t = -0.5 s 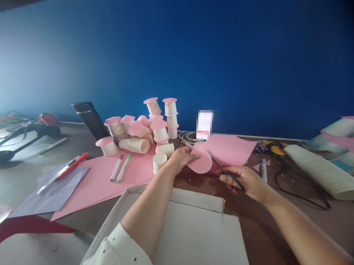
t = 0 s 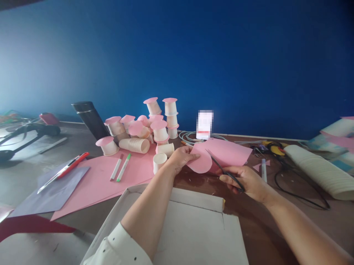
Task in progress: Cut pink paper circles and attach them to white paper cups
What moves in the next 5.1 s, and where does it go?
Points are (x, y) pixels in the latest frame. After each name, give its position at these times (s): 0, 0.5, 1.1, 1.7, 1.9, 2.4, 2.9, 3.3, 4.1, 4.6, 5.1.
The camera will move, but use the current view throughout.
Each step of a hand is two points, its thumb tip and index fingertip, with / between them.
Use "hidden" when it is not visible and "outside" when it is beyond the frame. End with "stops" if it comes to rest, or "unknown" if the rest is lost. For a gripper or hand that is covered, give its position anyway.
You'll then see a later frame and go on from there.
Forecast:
black-handled scissors: (223, 172) (223, 171) (223, 171) (222, 172) (223, 172) (223, 172) (226, 164) (222, 166) (225, 165) stops
pink paper circle: (201, 161) (200, 161) (199, 161) (199, 160) (198, 160) (198, 159) (205, 150) (201, 150) (206, 152) stops
pink paper sheet with scalloped edge: (228, 152) (229, 151) (232, 149) (235, 149) (237, 148) (240, 147) (239, 148) (234, 149) (247, 150) (253, 146) (246, 141)
left hand: (203, 155)/(200, 151) (202, 155)/(199, 151) (202, 154)/(199, 150) (201, 153)/(199, 148) (201, 152)/(198, 147) (199, 150)/(197, 146) (204, 151)/(202, 155) (207, 152)/(204, 152) (213, 156)/(207, 157) stops
right hand: (219, 176)/(216, 175) (219, 176)/(216, 175) (219, 176)/(215, 174) (218, 176)/(215, 174) (219, 177)/(216, 175) (219, 176)/(215, 174) (221, 167)/(217, 166) (218, 169)/(213, 164) stops

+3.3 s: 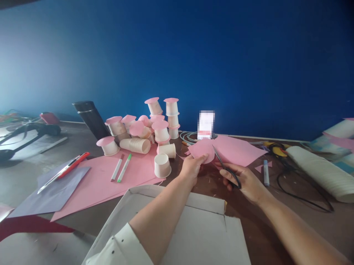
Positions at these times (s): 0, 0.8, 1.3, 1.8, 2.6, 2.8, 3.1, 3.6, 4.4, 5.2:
pink paper sheet with scalloped edge: (237, 150) (250, 151) (256, 147) (249, 142) (249, 142) (249, 144) (250, 146) (250, 147) (245, 146) (245, 148)
left hand: (209, 153)/(205, 153) (215, 157)/(209, 158) (215, 159)/(210, 158) (215, 158)/(209, 159) (215, 159)/(209, 160) (213, 158)/(208, 159) (213, 157)/(207, 159) (212, 157)/(207, 159) (210, 155)/(205, 158) (208, 154)/(203, 158)

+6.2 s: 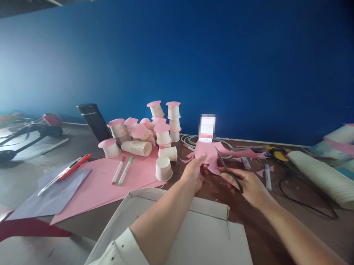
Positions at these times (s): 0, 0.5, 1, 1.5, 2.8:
pink paper sheet with scalloped edge: (242, 153) (236, 153) (234, 154) (232, 155) (231, 154)
left hand: (206, 153)/(204, 158) (211, 158)/(208, 161) (215, 161)/(210, 165) stops

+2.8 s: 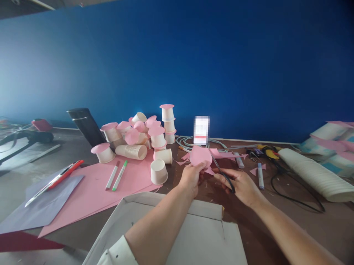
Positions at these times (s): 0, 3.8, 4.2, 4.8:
pink paper sheet with scalloped edge: (224, 155) (231, 159) stops

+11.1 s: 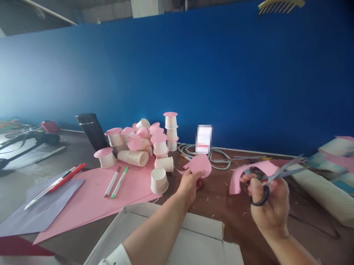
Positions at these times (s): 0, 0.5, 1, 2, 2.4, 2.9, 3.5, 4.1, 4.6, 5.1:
black-handled scissors: (240, 176) (249, 175) (221, 184) stops
pink paper sheet with scalloped edge: (253, 195) (266, 224) stops

